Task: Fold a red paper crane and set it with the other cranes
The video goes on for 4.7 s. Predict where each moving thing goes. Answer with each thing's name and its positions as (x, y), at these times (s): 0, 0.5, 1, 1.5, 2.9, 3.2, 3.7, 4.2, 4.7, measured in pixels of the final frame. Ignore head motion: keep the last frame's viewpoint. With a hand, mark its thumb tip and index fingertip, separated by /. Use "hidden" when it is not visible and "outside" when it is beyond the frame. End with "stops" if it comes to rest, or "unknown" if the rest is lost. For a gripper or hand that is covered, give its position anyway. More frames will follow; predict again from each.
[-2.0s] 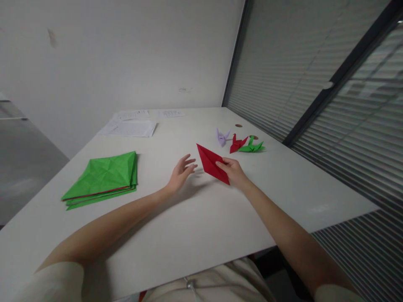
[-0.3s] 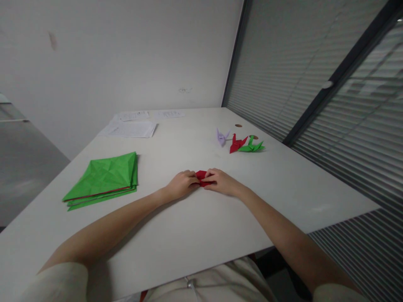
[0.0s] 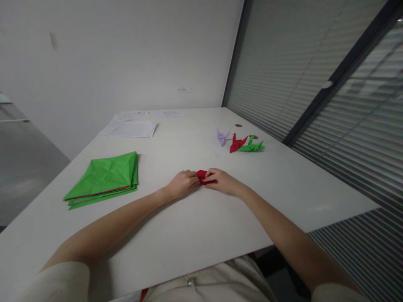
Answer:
left hand: (200, 183)/(201, 185) (198, 183)/(199, 185) (200, 183)/(200, 184) (198, 178)/(195, 181) (198, 180)/(193, 182) (198, 180)/(193, 182) (191, 181)/(187, 181) (200, 187)/(203, 184) (196, 189)/(202, 187)
right hand: (205, 186)/(200, 184) (205, 182)/(203, 182) (206, 182)/(204, 182) (205, 178)/(209, 180) (204, 177)/(210, 180) (202, 177)/(210, 181) (202, 178)/(210, 181) (202, 177)/(210, 180) (208, 176)/(216, 177)

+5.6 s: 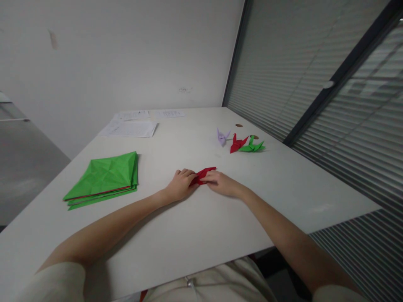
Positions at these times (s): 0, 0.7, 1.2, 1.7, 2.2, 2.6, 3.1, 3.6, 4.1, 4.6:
right hand: (207, 183)/(197, 182) (201, 184)/(199, 186) (204, 179)/(204, 181) (204, 176)/(206, 178) (203, 178)/(206, 180) stops

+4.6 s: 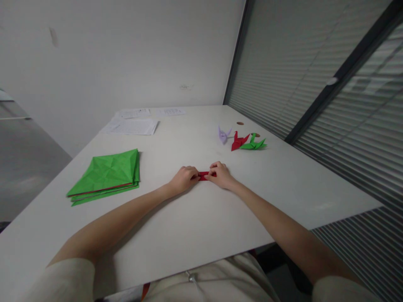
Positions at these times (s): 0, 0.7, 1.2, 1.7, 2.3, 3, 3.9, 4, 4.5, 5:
left hand: (199, 178)/(198, 180) (194, 185)/(204, 182) (194, 185)/(203, 182) (193, 185)/(202, 183) (194, 183)/(198, 185) (197, 182)/(194, 185) (196, 177)/(197, 174) stops
right hand: (205, 176)/(208, 178) (206, 176)/(209, 178) (205, 176)/(211, 177) (214, 177)/(217, 174) (213, 176)/(216, 168) (205, 178)/(196, 177) (205, 176)/(200, 173) (205, 175)/(202, 172) (203, 178)/(200, 177) (205, 177)/(202, 173)

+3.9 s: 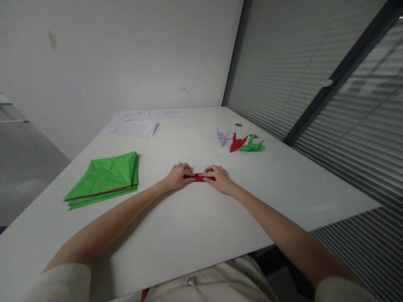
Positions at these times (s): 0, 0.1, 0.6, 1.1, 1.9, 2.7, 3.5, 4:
partly folded red origami paper: (199, 178) (199, 178) (198, 178) (199, 177) (198, 174) (197, 163) stops
left hand: (195, 180)/(196, 176) (195, 180)/(196, 176) (197, 182)/(198, 176) (196, 180)/(197, 174) (193, 170)/(189, 157) (198, 166)/(197, 170) (198, 167)/(195, 163) (199, 168)/(200, 168)
right hand: (204, 178)/(199, 175) (204, 177)/(201, 174) (202, 181)/(199, 179) (204, 179)/(201, 176) (203, 180)/(199, 171) (200, 167)/(200, 166) (200, 172)/(196, 160) (201, 169)/(197, 165)

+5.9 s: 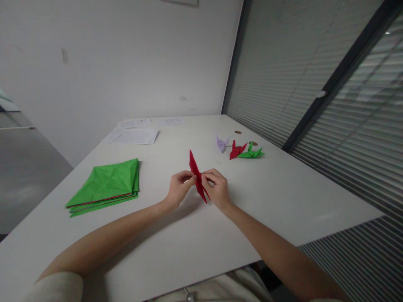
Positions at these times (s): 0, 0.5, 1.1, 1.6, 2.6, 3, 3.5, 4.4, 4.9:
right hand: (203, 176)/(199, 179) (202, 177)/(200, 180) (201, 174)/(198, 175) (200, 175)/(199, 175) (201, 174)/(209, 169) (201, 174)/(204, 167) (200, 173)/(200, 176) (199, 176)/(199, 179) (195, 182)/(199, 185)

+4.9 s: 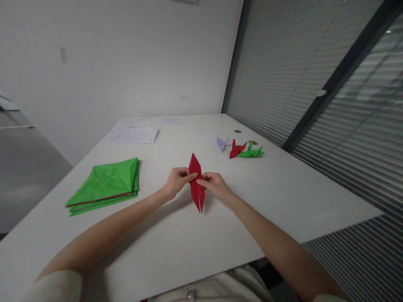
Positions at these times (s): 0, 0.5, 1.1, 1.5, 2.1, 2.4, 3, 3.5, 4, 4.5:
partly folded red origami paper: (197, 182) (198, 182) (197, 184) (196, 174) (199, 189) (193, 176) (198, 173) stops
left hand: (199, 174)/(195, 178) (199, 173)/(197, 178) (199, 173)/(198, 177) (191, 167)/(191, 170) (199, 189)/(201, 190) (195, 171)/(189, 159) (196, 173)/(197, 167) (198, 174)/(199, 173) (198, 182)/(202, 172) (197, 175)/(198, 173)
right hand: (196, 181)/(199, 183) (194, 182)/(193, 186) (192, 184)/(194, 190) (200, 179)/(201, 181) (201, 188)/(201, 187) (212, 168)/(211, 155) (205, 175)/(199, 171) (203, 175)/(204, 171) (207, 173)/(202, 172) (203, 178)/(200, 172)

